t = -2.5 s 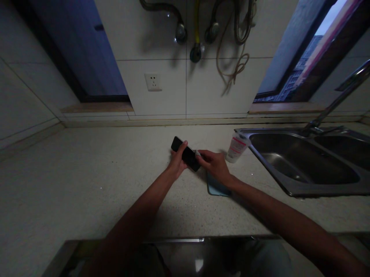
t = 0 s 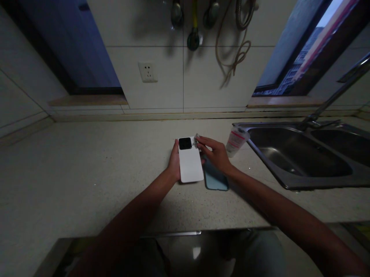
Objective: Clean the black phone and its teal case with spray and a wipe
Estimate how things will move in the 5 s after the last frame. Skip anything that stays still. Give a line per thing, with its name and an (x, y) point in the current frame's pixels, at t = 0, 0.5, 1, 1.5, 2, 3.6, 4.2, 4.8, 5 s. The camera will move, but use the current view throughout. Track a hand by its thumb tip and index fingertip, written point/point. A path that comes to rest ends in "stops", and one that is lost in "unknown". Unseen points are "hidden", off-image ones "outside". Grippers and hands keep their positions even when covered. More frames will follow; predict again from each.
black phone with white back: (190, 159) (195, 166) (186, 156) (179, 153) hidden (182, 155) (181, 154) (191, 163) (193, 166)
white wipe: (197, 142) (196, 143) (183, 161) (190, 157) (185, 162) (184, 166) (192, 156) (203, 148) (206, 145)
left hand: (178, 141)/(195, 144) (188, 141)/(212, 158) (173, 140)/(191, 140) (166, 146)/(179, 141) unknown
right hand: (199, 145)/(195, 139) (200, 145)/(192, 139) (190, 169)/(182, 168) (193, 165)/(191, 164) (191, 170)/(181, 171) (190, 173)/(185, 174) (197, 160)/(192, 156) (202, 141)/(200, 140) (205, 137)/(206, 135)

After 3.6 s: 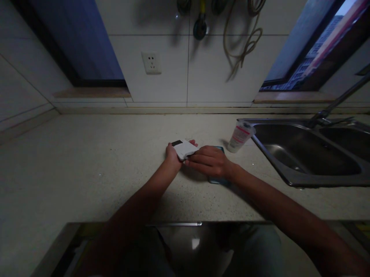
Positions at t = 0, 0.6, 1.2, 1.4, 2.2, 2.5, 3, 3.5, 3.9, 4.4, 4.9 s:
black phone with white back: (184, 149) (184, 148) (194, 157) (196, 160) (198, 167) (195, 158) (191, 154) stops
teal phone case: (217, 175) (217, 175) (217, 175) (217, 175) (217, 175) (217, 175) (217, 175) (217, 175) (217, 175) (215, 154) (220, 156)
white wipe: (187, 159) (196, 150) (206, 143) (210, 139) (194, 140) (197, 138) (200, 138) (219, 147) (233, 166) (226, 159) (218, 156)
left hand: (175, 141)/(193, 137) (173, 141)/(185, 135) (186, 136)/(202, 141) (190, 137)/(206, 145) (187, 137)/(209, 153) (184, 135)/(205, 144) (178, 134)/(198, 138) (178, 131)/(200, 140) (178, 131)/(192, 137) (192, 142)/(192, 144) (193, 138)/(184, 137)
right hand: (192, 167)/(188, 168) (200, 153)/(195, 149) (206, 135)/(204, 134) (209, 131)/(210, 129) (199, 145)/(192, 137) (201, 141)/(196, 135) (205, 141)/(200, 138) (218, 139)/(212, 144) (222, 158)/(228, 158) (212, 145)/(215, 151) (208, 142)/(213, 147)

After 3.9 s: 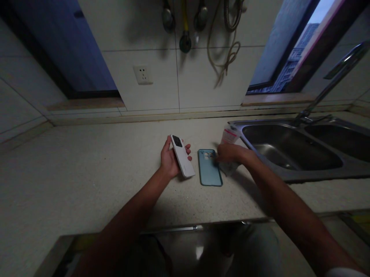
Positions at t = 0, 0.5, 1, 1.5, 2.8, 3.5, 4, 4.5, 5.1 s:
black phone with white back: (182, 156) (183, 158) (180, 158) (179, 158) (181, 160) (179, 150) (186, 145) (178, 155) (176, 157)
teal phone case: (209, 167) (199, 157) (195, 159) (183, 164) (178, 162) (178, 152) (185, 147) (178, 157) (176, 159)
white wipe: (225, 167) (217, 161) (208, 159) (203, 166) (195, 163) (199, 174) (200, 170) (197, 178) (202, 153)
left hand: (169, 137)/(183, 142) (184, 147)/(185, 148) (184, 142)/(176, 142) (185, 142)/(180, 141) (183, 138)/(184, 143) (182, 138)/(183, 142) (189, 150)/(185, 151) (191, 151)/(172, 138) (185, 155)/(170, 140)
right hand: (215, 160)/(221, 160) (204, 148)/(207, 153) (199, 145)/(204, 150) (189, 151)/(196, 154) (189, 149)/(189, 150) (184, 163)/(189, 162) (188, 157)/(189, 155) (180, 170)/(188, 169) (200, 151)/(198, 147)

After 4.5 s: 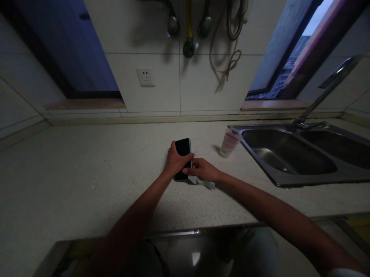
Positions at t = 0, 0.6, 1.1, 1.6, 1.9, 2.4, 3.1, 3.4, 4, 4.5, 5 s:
white wipe: (201, 182) (205, 156) (213, 162) (223, 167) (229, 171) stops
left hand: (192, 154)/(174, 141) (186, 158)/(171, 143) (185, 158)/(175, 146) (186, 154)/(178, 147) (182, 155)/(186, 159) (206, 187)/(209, 194) (190, 162)/(172, 150) (188, 161)/(174, 144) (190, 147)/(181, 148) (179, 141)/(180, 149) (179, 141)/(181, 150)
right hand: (182, 173)/(189, 172) (201, 154)/(199, 150) (198, 161)/(195, 158) (200, 161)/(205, 163) (203, 153)/(209, 158) (188, 166)/(199, 172) (190, 163)/(191, 164) (191, 158)/(190, 158) (194, 171)/(190, 162) (195, 172)/(188, 161) (195, 172)/(187, 162)

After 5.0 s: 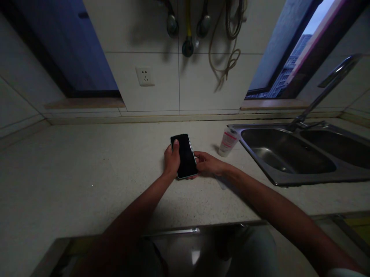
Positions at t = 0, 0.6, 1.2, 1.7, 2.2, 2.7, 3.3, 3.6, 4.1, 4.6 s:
black phone with white back: (184, 156) (181, 155) (179, 154) (180, 153) (181, 152) (186, 149) (184, 146) stops
teal phone case: (184, 156) (180, 156) (179, 154) (180, 154) (181, 153) (189, 146) (188, 143) stops
left hand: (178, 140)/(180, 149) (174, 140)/(178, 150) (170, 140)/(175, 147) (168, 139)/(175, 147) (170, 138)/(176, 145) (198, 150)/(186, 148) unknown
right hand: (194, 171)/(186, 161) (193, 158)/(190, 161) (188, 155)/(189, 162) (190, 152)/(188, 159) (192, 153)/(187, 156) (195, 153)/(191, 154) (193, 157)/(188, 155) (191, 159)/(187, 155) (191, 163)/(188, 155) (192, 164)/(189, 156)

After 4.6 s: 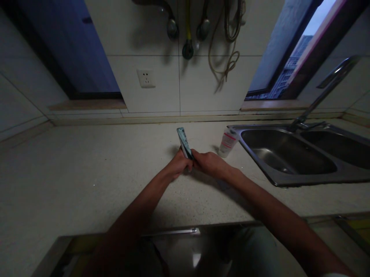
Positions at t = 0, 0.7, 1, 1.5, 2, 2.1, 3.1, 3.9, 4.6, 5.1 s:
black phone with white back: (183, 146) (179, 138) (174, 148) (169, 154) stops
teal phone case: (185, 144) (203, 141) (199, 150) (194, 160) stops
white and pink cleaner bottle: (228, 143) (228, 143) (228, 143) (228, 143) (228, 143) (228, 143) (226, 141) (206, 148) (217, 145) (229, 136)
left hand: (191, 167)/(191, 154) (180, 140)/(177, 146) (183, 151)/(169, 148) (178, 156)/(165, 154) (176, 154)/(162, 153) (177, 154)/(162, 153) (202, 167)/(203, 158) (197, 153)/(195, 156) (198, 155)/(200, 150) (222, 190)/(221, 178)
right hand: (192, 164)/(189, 156) (208, 145)/(206, 143) (201, 153)/(204, 150) (200, 163)/(203, 168) (196, 167)/(200, 171) (195, 167)/(201, 171) (218, 142)/(224, 139) (208, 141)/(205, 144) (226, 134)/(219, 138) (239, 131)/(233, 131)

